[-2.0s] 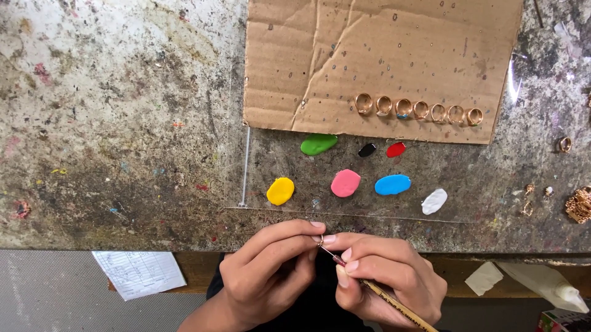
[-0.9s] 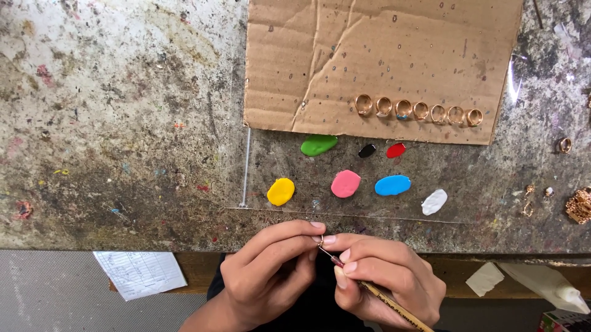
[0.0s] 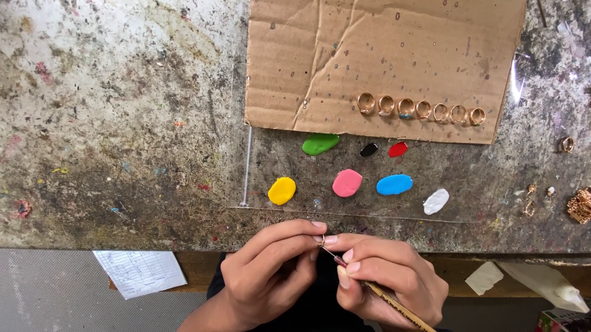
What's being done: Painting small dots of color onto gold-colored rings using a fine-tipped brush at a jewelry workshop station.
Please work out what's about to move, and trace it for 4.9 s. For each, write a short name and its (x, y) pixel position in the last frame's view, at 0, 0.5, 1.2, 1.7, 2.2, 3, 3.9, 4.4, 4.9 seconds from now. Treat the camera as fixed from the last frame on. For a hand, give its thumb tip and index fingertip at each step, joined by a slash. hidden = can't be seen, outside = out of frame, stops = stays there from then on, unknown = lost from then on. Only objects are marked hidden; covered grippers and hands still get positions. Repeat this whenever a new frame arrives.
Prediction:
fine-tipped brush with wooden handle: (382, 295) (382, 295) (381, 295) (381, 294) (381, 294) (381, 294) (381, 294) (388, 297) (394, 301)
small gold ring: (321, 241) (322, 241) (322, 241) (322, 241) (321, 241) (321, 241) (321, 241) (323, 245) (325, 255)
right hand: (342, 265)/(351, 267) (341, 267)/(352, 268) (341, 267)/(352, 268) (342, 266)/(354, 267) (341, 267)/(352, 268) (341, 266)/(353, 267) (342, 266)/(354, 268) (355, 278)/(364, 272) (363, 274)/(357, 263)

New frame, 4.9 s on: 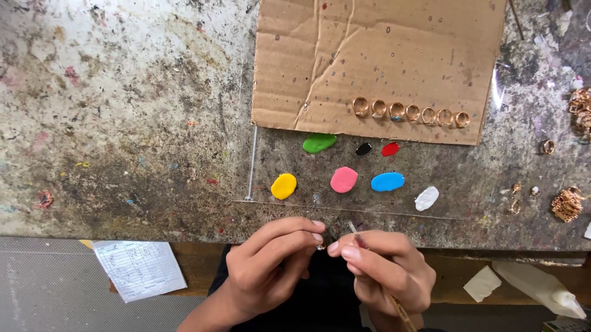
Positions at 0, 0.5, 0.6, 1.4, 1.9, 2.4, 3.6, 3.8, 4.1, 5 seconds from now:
fine-tipped brush with wooden handle: (383, 284) (381, 278) (380, 279) (374, 252) (375, 251) (381, 262) (362, 323) (359, 315) (357, 310) (364, 306)
small gold ring: (320, 244) (321, 252) (319, 254) (316, 270) (314, 270) (315, 269) (318, 266) stops
left hand: (308, 244)/(317, 240) (307, 249)/(315, 245) (304, 249)/(316, 246) (303, 258)/(317, 265) (301, 258)/(317, 264) (303, 255)/(317, 264) (310, 261)/(319, 258) stops
right hand: (355, 261)/(349, 251) (344, 255)/(345, 247) (342, 255)/(346, 247) (320, 276)/(327, 235) (325, 267)/(328, 234) (326, 278)/(336, 238) (334, 288)/(344, 298) (333, 283)/(341, 290) (340, 281)/(343, 279) (346, 281)/(348, 278)

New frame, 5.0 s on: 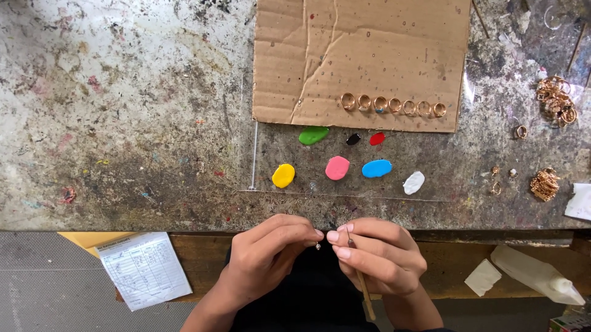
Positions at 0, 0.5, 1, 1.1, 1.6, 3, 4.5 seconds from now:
fine-tipped brush with wooden handle: (359, 275) (376, 279) (450, 223) (454, 212) (426, 201) (389, 258) (384, 257)
small gold ring: (318, 244) (319, 246) (323, 237) (324, 238) (324, 237) (320, 226) (320, 225)
right hand: (342, 254)/(344, 252) (362, 264)/(366, 254) (409, 200)/(416, 198) (415, 189)/(421, 189) (385, 181)/(393, 175) (347, 240)/(352, 242) (343, 240)/(351, 240)

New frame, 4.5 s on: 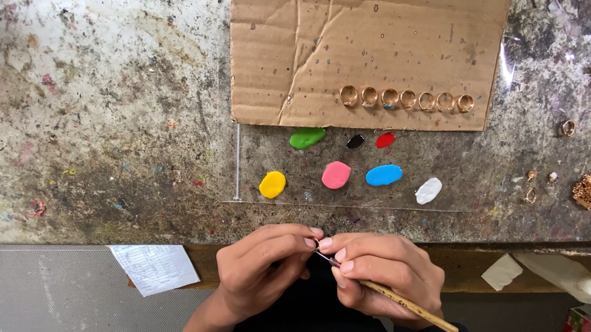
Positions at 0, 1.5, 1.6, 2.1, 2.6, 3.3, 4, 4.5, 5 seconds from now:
fine-tipped brush with wooden handle: (387, 291) (384, 293) (384, 292) (384, 291) (384, 292) (396, 298) (383, 297) (391, 296) (399, 312)
right hand: (338, 268)/(347, 267) (335, 267)/(344, 266) (335, 266)/(346, 266) (338, 269)/(346, 266) (336, 268)/(345, 265) (348, 277)/(356, 273) (331, 264)/(343, 267) (344, 272)/(356, 268) (366, 283)/(372, 291)

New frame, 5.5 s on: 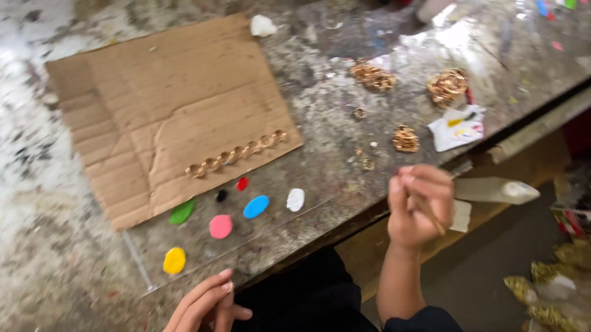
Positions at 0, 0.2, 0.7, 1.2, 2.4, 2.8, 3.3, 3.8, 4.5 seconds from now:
fine-tipped brush with wooden handle: (420, 203) (460, 188) (448, 199) (351, 259) outside (305, 304) (304, 284) (289, 262) (292, 266)
small gold ring: (227, 287) (229, 287) (223, 291) (221, 293) hidden (258, 308) (233, 297) (225, 298) (223, 298)
left hand: (229, 292)/(233, 290) (227, 289)/(228, 289) (217, 299)/(220, 296) (214, 302)/(220, 299) (237, 328)/(239, 322) (249, 309)/(255, 308) (227, 307)/(232, 306) (221, 309)/(224, 306) (219, 308)/(223, 306)
right hand: (400, 178)/(406, 183) (447, 159)/(451, 168) (445, 177)/(448, 186) (337, 267)/(329, 243) outside (266, 302)/(265, 300) (276, 279)/(266, 272) (262, 264)/(266, 258) (265, 270)/(271, 263)

